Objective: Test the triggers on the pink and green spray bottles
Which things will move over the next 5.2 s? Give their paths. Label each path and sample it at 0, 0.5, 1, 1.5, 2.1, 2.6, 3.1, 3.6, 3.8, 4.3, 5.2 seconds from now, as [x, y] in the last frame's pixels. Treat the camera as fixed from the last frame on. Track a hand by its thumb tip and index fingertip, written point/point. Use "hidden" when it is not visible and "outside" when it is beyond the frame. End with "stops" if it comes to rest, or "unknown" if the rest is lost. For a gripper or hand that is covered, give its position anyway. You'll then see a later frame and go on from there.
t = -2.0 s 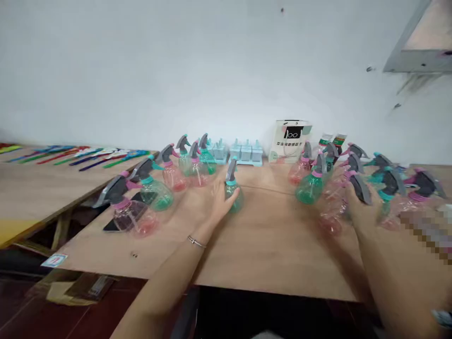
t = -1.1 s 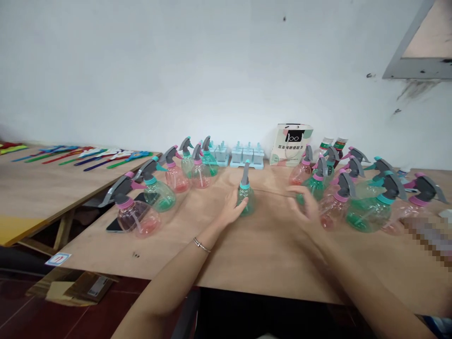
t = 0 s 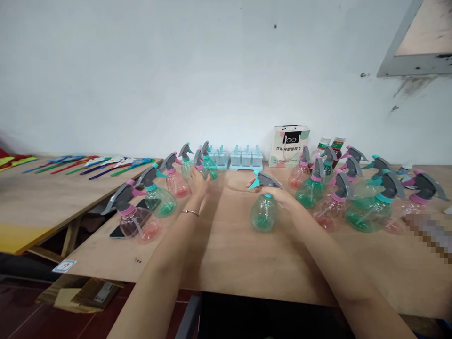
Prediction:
green spray bottle: [265, 207] [263, 205] [260, 205] [258, 207] [259, 207] [261, 203] [267, 188] [275, 171] [276, 168] [271, 171] [271, 171]
pink spray bottle: [200, 174] [230, 195] [228, 193] [229, 195] [229, 195] [229, 195] [229, 195] [229, 194] [230, 194] [240, 198] [256, 205]
left hand: [211, 175]/[197, 166] [239, 203]/[229, 189] [238, 202]/[228, 188] [238, 203]/[228, 188] [238, 203]/[229, 188] [238, 203]/[229, 189] [238, 203]/[229, 188] [238, 203]/[229, 188] [238, 202]/[229, 188] [240, 201]/[239, 190] [216, 164]/[201, 157]
right hand: [259, 190]/[252, 184] [265, 184]/[256, 174] [265, 183]/[262, 177] [263, 186]/[258, 178] [264, 185]/[262, 179] [264, 182]/[261, 179] [265, 182]/[275, 173] [266, 175]/[284, 168] [267, 173]/[287, 167] [232, 194]/[243, 168] [249, 177]/[243, 172]

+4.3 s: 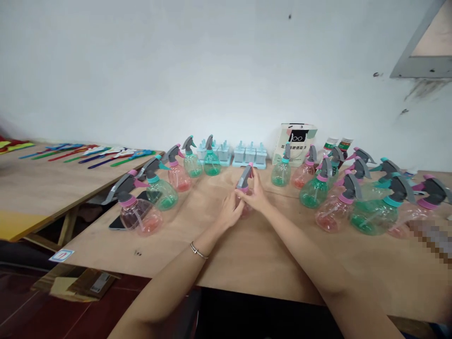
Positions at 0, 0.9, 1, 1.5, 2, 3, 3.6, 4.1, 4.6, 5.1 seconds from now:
pink spray bottle: [244, 194] [265, 201] [264, 202] [261, 202] [258, 202] [254, 200] [276, 188] [288, 182] stops
green spray bottle: [211, 160] [211, 158] [211, 159] [224, 193] [224, 193] [225, 193] [225, 192] [225, 191] [233, 194] [255, 204]
left hand: [244, 197]/[243, 186] [218, 159]/[204, 151] [220, 160]/[208, 153] [232, 193]/[220, 178] [233, 194]/[222, 176] [233, 194]/[223, 177] [233, 194]/[221, 178] [233, 193]/[222, 178] [237, 198]/[230, 182] [190, 184]/[159, 173]
right hand: [237, 190]/[248, 164] [256, 173]/[249, 168] [258, 176]/[250, 169] [259, 177]/[252, 171] [259, 180]/[254, 174] [259, 178]/[254, 173] [272, 166]/[272, 165] [284, 169]/[297, 160] [249, 181]/[258, 162] [250, 179]/[248, 174]

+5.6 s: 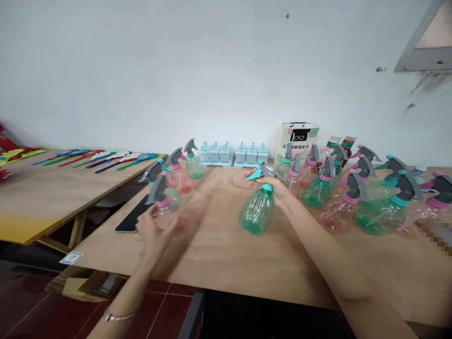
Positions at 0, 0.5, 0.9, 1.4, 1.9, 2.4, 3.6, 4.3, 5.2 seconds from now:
green spray bottle: [258, 205] [258, 210] [251, 212] [247, 213] [245, 209] [273, 213] [300, 202] stops
pink spray bottle: [166, 206] [220, 187] [220, 187] [220, 188] [220, 188] [220, 187] [237, 195] hidden [249, 199]
green spray bottle: [160, 179] [160, 179] [160, 179] [160, 179] [160, 179] [160, 179] [160, 179] [164, 191] [217, 195]
left hand: [181, 214]/[164, 206] [228, 194]/[216, 180] [228, 195]/[215, 180] [229, 196]/[216, 180] [229, 196]/[217, 179] [229, 196]/[217, 180] [245, 212]/[233, 190] [176, 182]/[144, 177] [220, 199]/[215, 182]
right hand: [256, 180]/[252, 173] [261, 183]/[257, 178] [258, 184]/[255, 179] [251, 186]/[248, 179] [249, 186]/[244, 178] [273, 184]/[271, 180] [241, 195]/[251, 174] unknown

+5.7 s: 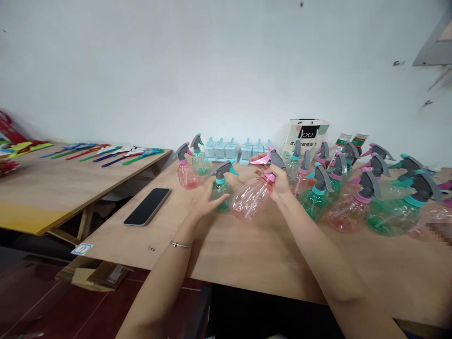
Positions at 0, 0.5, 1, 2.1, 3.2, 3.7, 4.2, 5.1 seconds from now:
pink spray bottle: [254, 193] [264, 187] [265, 180] [267, 154] stops
green spray bottle: [222, 190] [223, 191] [223, 191] [234, 186] [252, 205] [252, 203] [253, 202] [270, 186]
pink spray bottle: [187, 171] [187, 171] [187, 171] [187, 171] [203, 181] [208, 184] stops
left hand: [226, 195]/[222, 178] [226, 195]/[222, 179] [227, 195]/[222, 179] [242, 196]/[230, 179] [210, 184]/[198, 174] [216, 188]/[205, 176] stops
right hand: [265, 171]/[263, 165] [263, 166]/[262, 160] [259, 177]/[270, 168] [227, 182]/[243, 162] [259, 172]/[256, 168] [257, 172]/[256, 169] [258, 170]/[253, 165] [268, 166]/[268, 165]

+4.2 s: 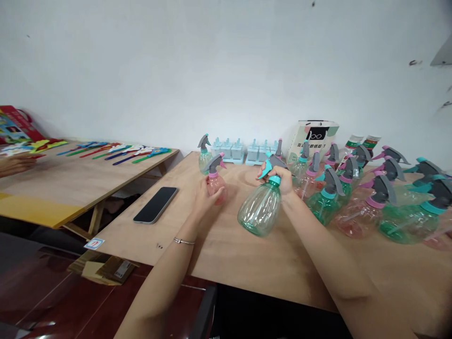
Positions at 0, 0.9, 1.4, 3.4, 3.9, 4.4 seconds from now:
green spray bottle: [261, 203] [277, 188] [277, 182] stops
pink spray bottle: [215, 184] [216, 184] [216, 184] [255, 206] [253, 201] [251, 202]
green spray bottle: [206, 158] [206, 158] [206, 158] [226, 192] stops
left hand: [222, 188]/[212, 176] [222, 188]/[212, 175] [223, 188]/[211, 176] [230, 197]/[221, 185] stops
right hand: [267, 171]/[262, 166] [276, 167]/[275, 166] [272, 171]/[289, 158] [256, 183]/[253, 180] [255, 178]/[251, 175] [252, 179]/[247, 176]

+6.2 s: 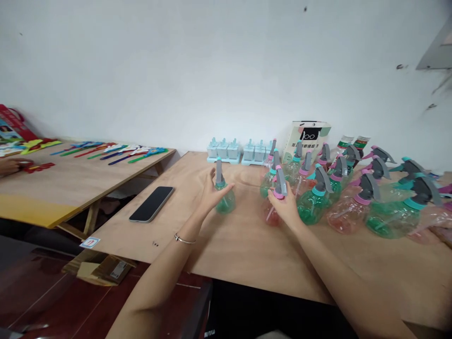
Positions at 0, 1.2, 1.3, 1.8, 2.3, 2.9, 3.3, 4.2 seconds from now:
pink spray bottle: [278, 202] [276, 203] [277, 203] [276, 202] [276, 203] [275, 202] [266, 201] [244, 203]
green spray bottle: [223, 193] [227, 209] [228, 209] [226, 206] [224, 209] [205, 194] [202, 163] [208, 158]
left hand: [232, 184]/[218, 168] [217, 188]/[220, 179] [217, 188]/[220, 180] [216, 189]/[218, 185] [221, 191]/[227, 185] [212, 188]/[202, 183] [207, 160]/[199, 158] [258, 208]/[253, 172]
right hand: [268, 191]/[273, 181] [270, 192]/[271, 189] [270, 192]/[271, 190] [270, 192]/[272, 189] [269, 192]/[272, 188] [267, 199]/[273, 194] [257, 208]/[266, 190] [234, 220]/[246, 194]

